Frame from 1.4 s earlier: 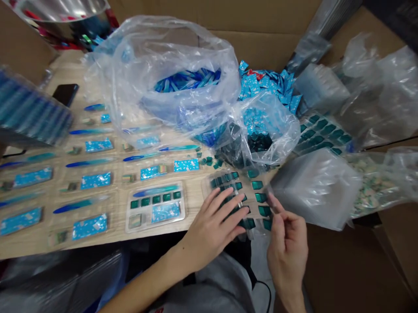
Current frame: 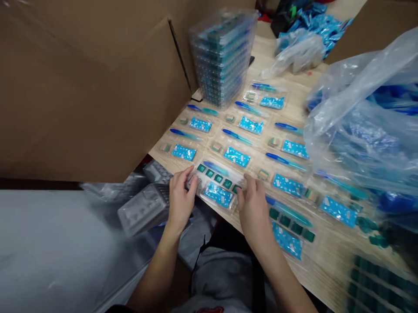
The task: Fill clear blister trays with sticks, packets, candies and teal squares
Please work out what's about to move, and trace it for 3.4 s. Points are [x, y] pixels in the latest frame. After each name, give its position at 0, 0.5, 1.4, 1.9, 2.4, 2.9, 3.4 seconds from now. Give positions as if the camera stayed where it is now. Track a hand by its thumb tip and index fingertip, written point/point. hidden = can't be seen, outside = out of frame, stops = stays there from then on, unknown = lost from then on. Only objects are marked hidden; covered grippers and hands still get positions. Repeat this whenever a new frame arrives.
clear blister tray with stick and packet: [217, 186] [242, 214] [279, 236] hidden hidden hidden hidden
clear blister tray with stick and packet: [336, 203] [336, 203] [336, 203] [333, 256] [373, 306] stops
clear lid with five teal squares: [219, 179] [244, 205] [283, 226] hidden hidden hidden hidden
left hand: [196, 178]/[194, 168] [214, 206]/[213, 188] [309, 191]/[304, 182] [283, 226]/[270, 203] [275, 239]/[249, 200] outside outside
right hand: [241, 188]/[239, 176] [279, 220]/[278, 198] outside unknown

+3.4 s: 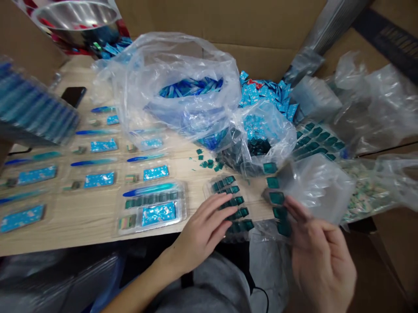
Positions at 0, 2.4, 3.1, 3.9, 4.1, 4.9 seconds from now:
clear blister tray with stick and packet: [148, 170] [143, 197] [155, 198] stops
clear lid with five teal squares: [240, 211] [240, 211] [240, 204] [190, 212] [153, 192] [143, 185]
left hand: [226, 222]/[238, 209] [117, 225]/[122, 223] [187, 228]/[195, 221] [143, 222]/[129, 193] [113, 216]/[101, 196] [99, 213]/[70, 187]

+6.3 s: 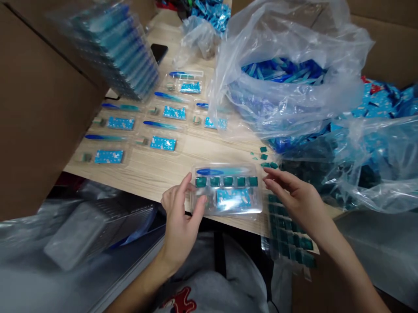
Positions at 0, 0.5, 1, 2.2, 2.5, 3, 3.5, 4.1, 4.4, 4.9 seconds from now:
clear blister tray with stick and packet: [227, 193] [227, 197] [228, 184] [241, 151] stops
clear blister tray with stick and packet: [158, 137] [158, 137] [160, 138] [182, 181] stops
clear lid with five teal squares: [227, 182] [228, 188] [229, 176] [242, 142] stops
clear lid with five teal squares: hidden hidden [301, 229] [301, 229] [303, 234] [304, 236] [324, 237] [321, 238] [316, 238] [308, 243]
left hand: [202, 197]/[192, 174] [215, 212]/[202, 178] [166, 139]/[157, 124] [238, 202]/[251, 190] [304, 214]/[306, 199] [299, 209]/[308, 204] [303, 211]/[315, 199] [312, 243]/[324, 249] [316, 284]/[317, 258] [311, 297]/[307, 259]
right hand: [266, 179]/[261, 170] [251, 190]/[245, 170] [234, 196]/[218, 175] [327, 243]/[320, 225] [307, 249]/[303, 227] [314, 249]/[309, 226] [330, 261]/[331, 238] [320, 263]/[330, 234] [314, 265]/[326, 236] [313, 270]/[325, 242]

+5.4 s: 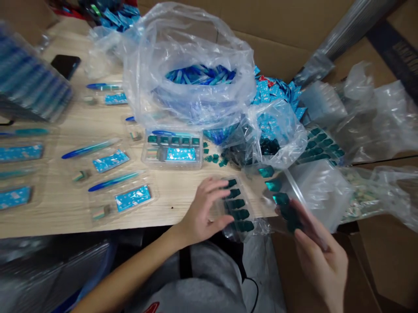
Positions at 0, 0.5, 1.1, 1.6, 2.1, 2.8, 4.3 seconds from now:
clear blister tray with stick and packet: [123, 195] [123, 195] [124, 190] [148, 149] [173, 143] stops
clear blister tray with stick and packet: [101, 159] [101, 159] [101, 159] [101, 159] [104, 159] [168, 194] [161, 191]
clear lid with five teal squares: [282, 200] [169, 189] [119, 183] [145, 139] [173, 134] stops
clear lid with five teal squares: [239, 207] [239, 207] [239, 207] [239, 207] [239, 207] [237, 204] [194, 207]
left hand: [232, 222]/[231, 192] [120, 200]/[128, 187] [90, 207]/[94, 201] [97, 158]/[106, 149] [106, 165]/[93, 153] [196, 208]/[202, 193] [153, 215]/[151, 214]
right hand: [297, 227]/[295, 203] [189, 194]/[193, 183] [147, 181]/[146, 187] [172, 148]/[182, 149] [202, 151]/[209, 150] [237, 217]/[241, 205] [206, 188]/[201, 192]

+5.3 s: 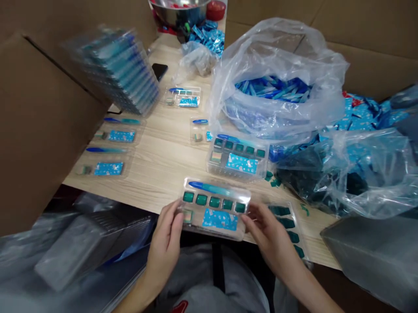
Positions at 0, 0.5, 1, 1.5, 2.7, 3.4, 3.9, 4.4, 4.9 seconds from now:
clear blister tray with stick and packet: [214, 211] [245, 153] [243, 155] [243, 155] [243, 155] [243, 155] [243, 155] hidden hidden
clear blister tray with stick and packet: [203, 131] [206, 130] [168, 158] [208, 206] [229, 217] [212, 206] [209, 202] [249, 154] [249, 154]
clear blister tray with stick and packet: [104, 163] [104, 163] [104, 163] [104, 163] [104, 163] [104, 163] [104, 163] [104, 163] [182, 194]
clear lid with five teal squares: [215, 203] [247, 144] [245, 145] [245, 145] [245, 145] [245, 145] [245, 145] hidden hidden
clear lid with five teal squares: [289, 233] [289, 233] [289, 233] [291, 242] [375, 276] [214, 196] [213, 192] [249, 143] [249, 143]
left hand: [182, 212]/[187, 198] [202, 132]/[205, 125] [167, 174]/[164, 160] [189, 223]/[197, 207] [274, 237]/[284, 219] [190, 205]/[187, 191] [175, 198]/[177, 180] [156, 150]/[148, 140] [199, 215]/[201, 203]
right hand: [245, 211]/[242, 205] [268, 156]/[267, 166] [313, 214]/[306, 198] [292, 245]/[291, 237] [415, 292]/[399, 286] [242, 204]/[240, 188] [247, 204]/[248, 179] [282, 157]/[290, 136] [299, 241]/[297, 229]

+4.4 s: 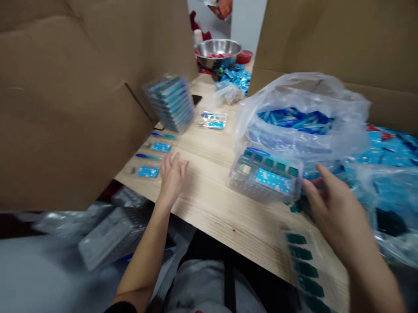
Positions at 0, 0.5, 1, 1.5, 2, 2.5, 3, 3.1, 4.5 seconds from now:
clear blister tray with stick and packet: [144, 167] [201, 205] [229, 219] stops
clear lid with five teal squares: [306, 271] [306, 271] [301, 271] [316, 275] [321, 279] [316, 278] [311, 276] [312, 278] hidden
left hand: [186, 163]/[180, 154] [214, 229]/[217, 217] [288, 292]/[295, 280] [289, 294]/[296, 285] [301, 287]/[312, 286] [300, 274]/[296, 273] [298, 271]/[298, 270] [296, 270]/[296, 269] [294, 259]/[302, 248]
right hand: [298, 182]/[306, 164] [318, 274]/[316, 262] [294, 289]/[297, 273] [327, 294]/[336, 312] [329, 299]/outside [321, 297]/[326, 309] [313, 294]/[314, 303] [311, 294]/[312, 303] unknown

